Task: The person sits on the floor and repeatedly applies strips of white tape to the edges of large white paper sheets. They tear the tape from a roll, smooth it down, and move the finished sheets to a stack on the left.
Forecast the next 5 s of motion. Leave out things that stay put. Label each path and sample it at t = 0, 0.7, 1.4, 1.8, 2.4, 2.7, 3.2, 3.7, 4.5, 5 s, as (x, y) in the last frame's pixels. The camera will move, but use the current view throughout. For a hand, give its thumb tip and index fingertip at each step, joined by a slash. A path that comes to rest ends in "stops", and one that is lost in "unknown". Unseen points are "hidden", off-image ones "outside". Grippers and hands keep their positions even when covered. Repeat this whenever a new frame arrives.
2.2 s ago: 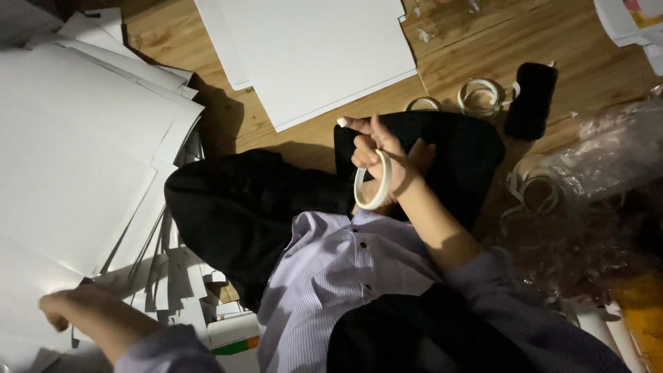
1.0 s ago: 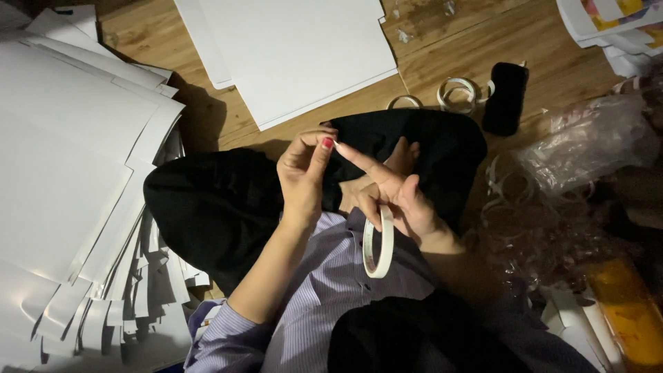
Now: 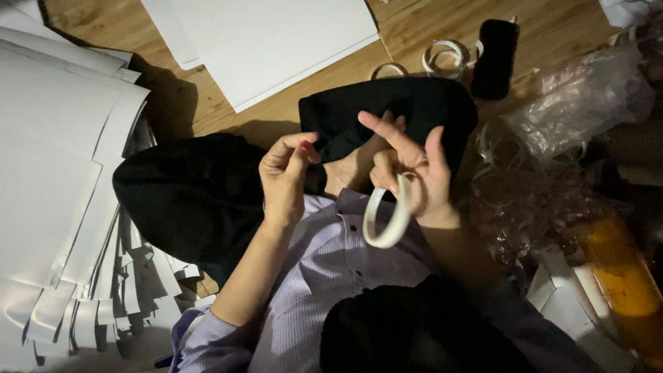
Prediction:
white tape roll: (386, 212) (368, 199) (374, 210) (376, 218) (347, 181) (343, 175) (330, 158) (318, 152) (327, 194) (317, 182)
small white tape scrap: hidden hidden hidden hidden (329, 164) (320, 162) (307, 159) (294, 155) (284, 151) (277, 149)
left hand: (307, 142)/(313, 136) (339, 162)/(335, 156) (335, 165)/(333, 161) (343, 174)/(342, 161) (328, 165)/(332, 154) (311, 162)/(323, 145) (298, 153)/(304, 156) (319, 155)/(312, 145) (286, 134)/(275, 130) (306, 132)/(304, 131)
right hand: (447, 130)/(363, 116) (430, 126)/(358, 115) (416, 128)/(348, 129) (414, 135)/(345, 140) (373, 159)/(350, 130) (365, 151)/(345, 129) (350, 138)/(333, 121) (327, 145)/(314, 114) (325, 139)/(301, 121) (307, 168)/(295, 120)

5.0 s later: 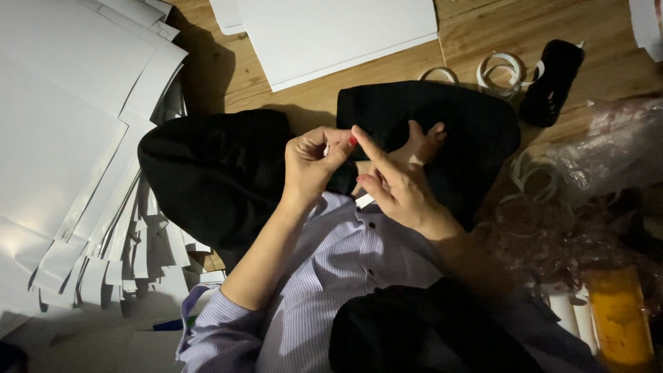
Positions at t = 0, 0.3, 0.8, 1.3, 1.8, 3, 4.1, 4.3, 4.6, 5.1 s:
white tape roll: (367, 199) (361, 197) (381, 196) (395, 142) (341, 92) (297, 94) (290, 99) (291, 99) (293, 95) (295, 95)
small white tape scrap: (326, 151) (321, 149) (312, 145) hidden hidden hidden (216, 199) stops
left hand: (361, 140)/(359, 138) (349, 142)/(348, 148) (340, 136)/(341, 136) (266, 130)/(275, 149) (257, 183)/(261, 182) (213, 184)/(213, 183) (197, 201)/(198, 197) (196, 210)/(190, 197) (174, 217)/(153, 205) (212, 127)/(222, 115)
right hand: (359, 181)/(356, 128) (346, 183)/(344, 135) (383, 163)/(369, 141) (409, 98)/(397, 96) (339, 57)/(333, 63) (269, 76)/(271, 75) (272, 73)/(271, 75) (273, 73)/(270, 73) (269, 73)/(272, 59) (269, 76)/(273, 68)

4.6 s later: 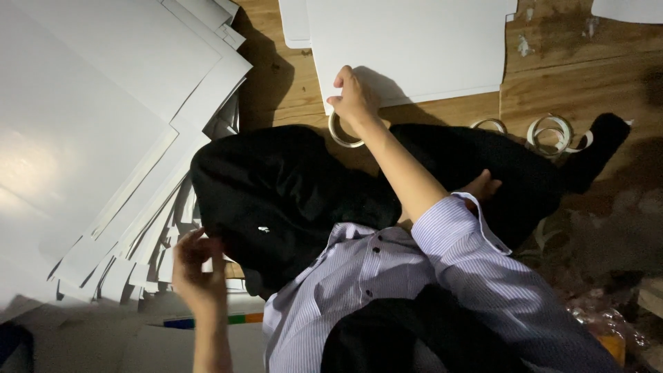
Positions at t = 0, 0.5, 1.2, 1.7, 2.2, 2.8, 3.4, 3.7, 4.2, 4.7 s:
white tape roll: (349, 126) (351, 126) (349, 126) (400, 116) (400, 121) (399, 120) (398, 121) (402, 119) (395, 125) (447, 108)
left hand: (221, 246)/(203, 233) (290, 178)/(301, 167) (318, 137)/(324, 100) (316, 123)/(324, 97) (313, 130)/(327, 95) (317, 125)/(326, 95) (355, 122)/(324, 122) (360, 137)/(363, 97) (340, 132)/(327, 98) (397, 127)/(377, 87)
right hand: (329, 99)/(337, 87) (328, 101)/(335, 95) (333, 98)/(337, 94) (372, 95)/(380, 96) (381, 91)/(387, 90) (382, 90)/(388, 90) (391, 91)/(399, 94) (402, 94)/(402, 95) (388, 98)/(390, 100) (420, 79)/(427, 61)

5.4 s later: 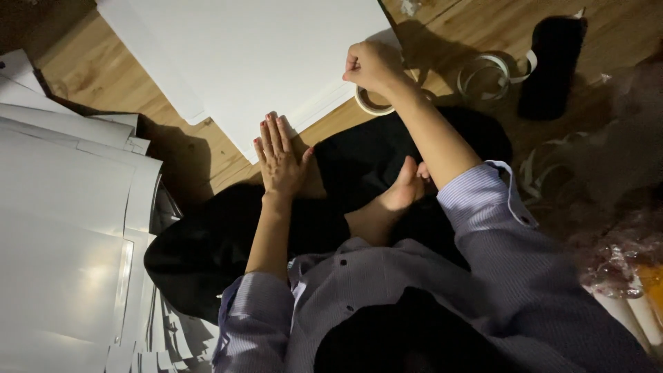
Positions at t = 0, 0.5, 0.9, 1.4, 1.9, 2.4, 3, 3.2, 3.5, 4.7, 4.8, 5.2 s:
white tape roll: (377, 95) (375, 96) (375, 95) (374, 96) (425, 60) (423, 61) (422, 64) (422, 65) (423, 65) (423, 63) (442, 29) (401, 107)
left hand: (315, 147)/(278, 119) (316, 147)/(279, 118) (317, 146)/(280, 118) (345, 123)/(307, 87) (369, 112)/(346, 74) (368, 112)/(346, 75) (368, 113)/(346, 75) (369, 113)/(347, 75) (369, 113)/(347, 76) (405, 72)/(403, 49) (397, 96)/(397, 54) (352, 102)/(355, 94)
right hand: (344, 75)/(351, 74) (345, 74)/(350, 74) (346, 74)/(351, 73) (345, 71)/(353, 74) (395, 51)/(402, 51) (400, 36)/(406, 42) (396, 38)/(400, 41) (398, 39)/(399, 40) (399, 39)/(403, 42) (399, 41)/(398, 38) (402, 44)/(401, 45) (379, 24)/(383, 37)

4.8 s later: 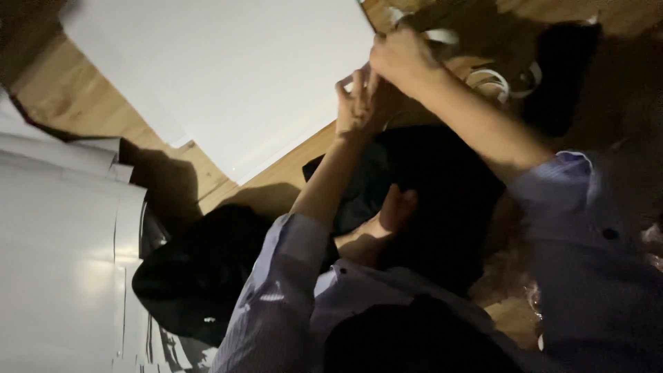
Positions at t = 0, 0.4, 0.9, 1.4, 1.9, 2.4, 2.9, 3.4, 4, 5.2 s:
white tape roll: (435, 39) (390, 131) (358, 267) (360, 272) (332, 318) (338, 313) (331, 322) (337, 298) (344, 273) (344, 273)
left hand: (386, 116)/(385, 74) (335, 133)/(338, 124) outside outside outside outside outside outside (284, 225)/(277, 217) (199, 184)/(218, 188)
right hand: (391, 60)/(389, 62) (353, 69)/(363, 70) (291, 275)/(247, 305) (293, 310)/(278, 296) outside outside outside outside (316, 296)/(302, 285) (324, 160)/(325, 148)

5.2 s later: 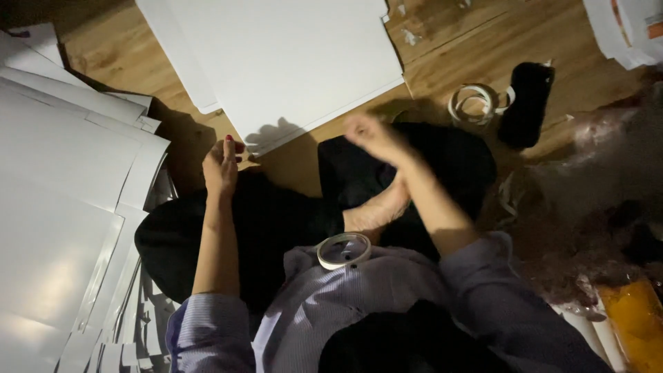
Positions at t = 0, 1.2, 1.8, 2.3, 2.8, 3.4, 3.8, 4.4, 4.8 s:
white tape roll: (344, 251) (344, 251) (344, 251) (344, 251) (344, 251) (344, 251) (308, 189) (379, 156) (353, 166)
large white paper sheet: (292, 60) (300, 69) (300, 75) (306, 71) (304, 63) (218, 80) (229, 94) (251, 92) (250, 137)
left hand: (227, 137)/(241, 148) (244, 133)/(250, 131) (260, 132)/(255, 133) (260, 129)/(254, 125) (313, 113)/(316, 110) (216, 120)/(219, 121) (258, 132)/(232, 129) (251, 144)/(199, 144) (326, 181)/(336, 170)
right hand: (344, 133)/(344, 127) (384, 80)/(388, 66) (381, 87)/(379, 72) (386, 88)/(382, 78) (383, 89)/(379, 83) (362, 128)/(361, 126) (320, 189)/(321, 181) (407, 151)/(404, 166) (391, 156)/(379, 167)

